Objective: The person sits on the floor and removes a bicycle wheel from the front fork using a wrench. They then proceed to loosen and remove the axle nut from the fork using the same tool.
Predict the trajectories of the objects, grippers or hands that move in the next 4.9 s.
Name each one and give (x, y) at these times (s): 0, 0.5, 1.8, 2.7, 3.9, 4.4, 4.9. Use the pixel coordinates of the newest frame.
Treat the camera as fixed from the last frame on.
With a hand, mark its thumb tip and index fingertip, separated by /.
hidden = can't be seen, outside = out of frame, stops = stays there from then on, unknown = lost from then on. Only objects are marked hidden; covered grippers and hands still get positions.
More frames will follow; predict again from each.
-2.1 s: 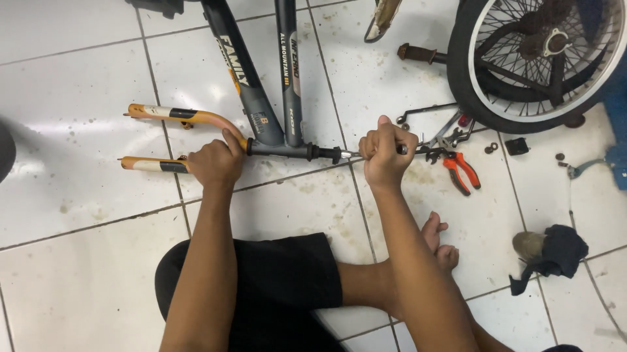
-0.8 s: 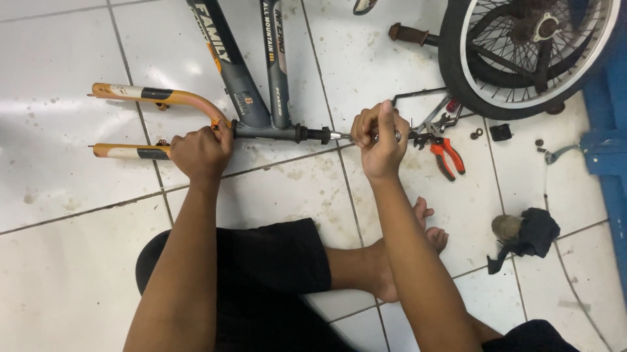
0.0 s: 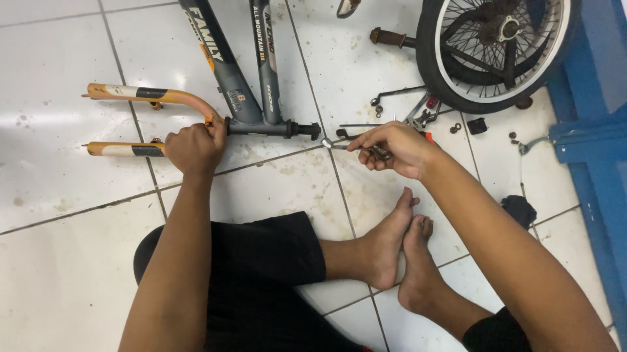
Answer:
silver ring wrench: (351, 148) (344, 164) (337, 161) (334, 163) (320, 184) (345, 164) (337, 164)
left hand: (214, 122)/(206, 138) (220, 120)/(198, 95) (217, 112)/(201, 144) (219, 112)/(207, 147) (221, 121)/(203, 114) (218, 115)/(200, 92) (221, 115)/(200, 95)
right hand: (366, 143)/(353, 147) (356, 181)/(347, 173) (344, 183)/(341, 172) (323, 188)/(340, 174) (332, 198)/(332, 188) (345, 179)/(338, 170) (338, 179)/(340, 155)

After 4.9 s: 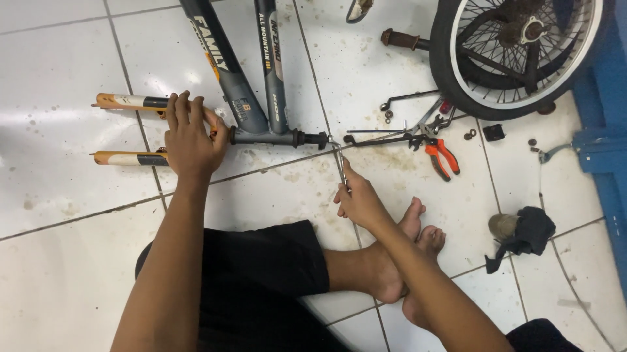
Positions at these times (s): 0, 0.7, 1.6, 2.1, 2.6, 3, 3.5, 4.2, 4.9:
left hand: (222, 121)/(201, 101) (219, 121)/(199, 102) (219, 120)/(199, 102) (218, 122)/(197, 104) (228, 128)/(205, 115) (229, 135)/(225, 121) (232, 120)/(210, 106) (208, 100)/(203, 88) (215, 88)/(186, 43)
right hand: (342, 188)/(346, 162) (345, 182)/(343, 157) (350, 175)/(349, 152) (336, 188)/(342, 156) (342, 188)/(341, 190) (334, 201)/(346, 182) (332, 191)/(346, 178) (331, 185)/(353, 176) (322, 186)/(346, 188)

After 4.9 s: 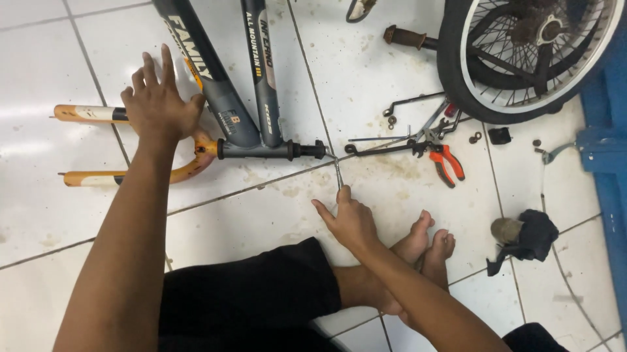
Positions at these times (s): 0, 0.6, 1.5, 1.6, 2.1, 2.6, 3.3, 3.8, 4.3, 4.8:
gray bicycle frame with orange fork: (234, 120) (238, 121) (229, 118) (226, 116) (210, 104) (216, 117) (220, 117) stops
left hand: (196, 97)/(162, 48) (202, 94)/(169, 50) (195, 91)/(157, 54) (190, 90)/(151, 55) (279, 159)/(242, 108) (296, 161)/(294, 144) (309, 168)/(312, 140) (315, 156)/(306, 142) (308, 163)/(298, 150) (310, 166)/(298, 152)
right hand: (317, 203)/(342, 204) (319, 211)/(342, 209) (322, 208)/(339, 201) (322, 206)/(337, 200) (340, 202)/(339, 181) (351, 190)/(350, 185) (346, 183)/(341, 181) (365, 172)/(365, 167) (367, 193)/(361, 189) (372, 153)/(361, 158)

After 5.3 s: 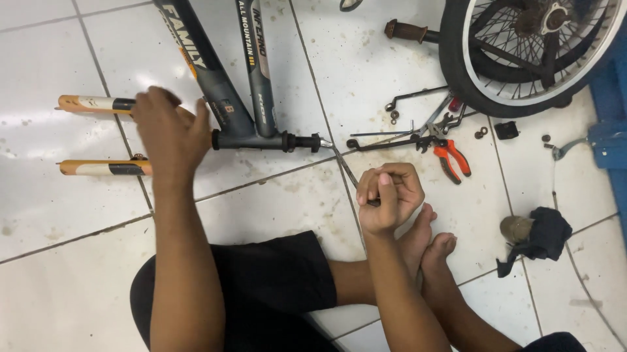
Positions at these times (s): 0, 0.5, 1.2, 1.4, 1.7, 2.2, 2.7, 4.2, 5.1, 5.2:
silver ring wrench: (351, 175) (358, 174) (368, 163) (364, 164) (366, 163) (375, 160) (362, 156) (376, 161) (365, 172) (367, 167)
gray bicycle frame with orange fork: (230, 110) (246, 103) (248, 102) (243, 100) (239, 97) (250, 110) (247, 108) (246, 107) (241, 108) (239, 108)
left hand: (205, 101)/(177, 100) (211, 128)/(200, 163) (194, 128)/(155, 81) (194, 127)/(172, 91) (194, 124)/(181, 95) (206, 127)/(193, 114) (214, 109)/(210, 110) (347, 153)/(351, 133) (335, 143)/(341, 139) (335, 144)/(340, 138)
right hand: (384, 173)/(378, 173) (387, 173)/(376, 173) (405, 163)/(398, 173) (400, 160)/(393, 172) (409, 158)/(402, 166) (418, 148)/(410, 158) (391, 145)/(389, 157) (419, 157)/(416, 168) (361, 173)/(353, 194) (369, 162)/(360, 195)

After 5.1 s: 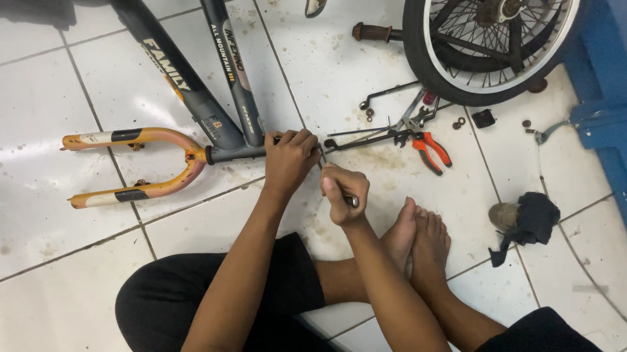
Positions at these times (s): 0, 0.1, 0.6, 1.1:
silver ring wrench: (331, 175) (332, 170) (332, 167) (339, 165)
left hand: (311, 149)/(316, 145) (311, 150)/(315, 144) (308, 159)/(297, 139) (307, 161)/(298, 141)
right hand: (326, 176)/(323, 197) (332, 165)/(330, 197) (330, 165)/(333, 198) (340, 164)/(345, 196)

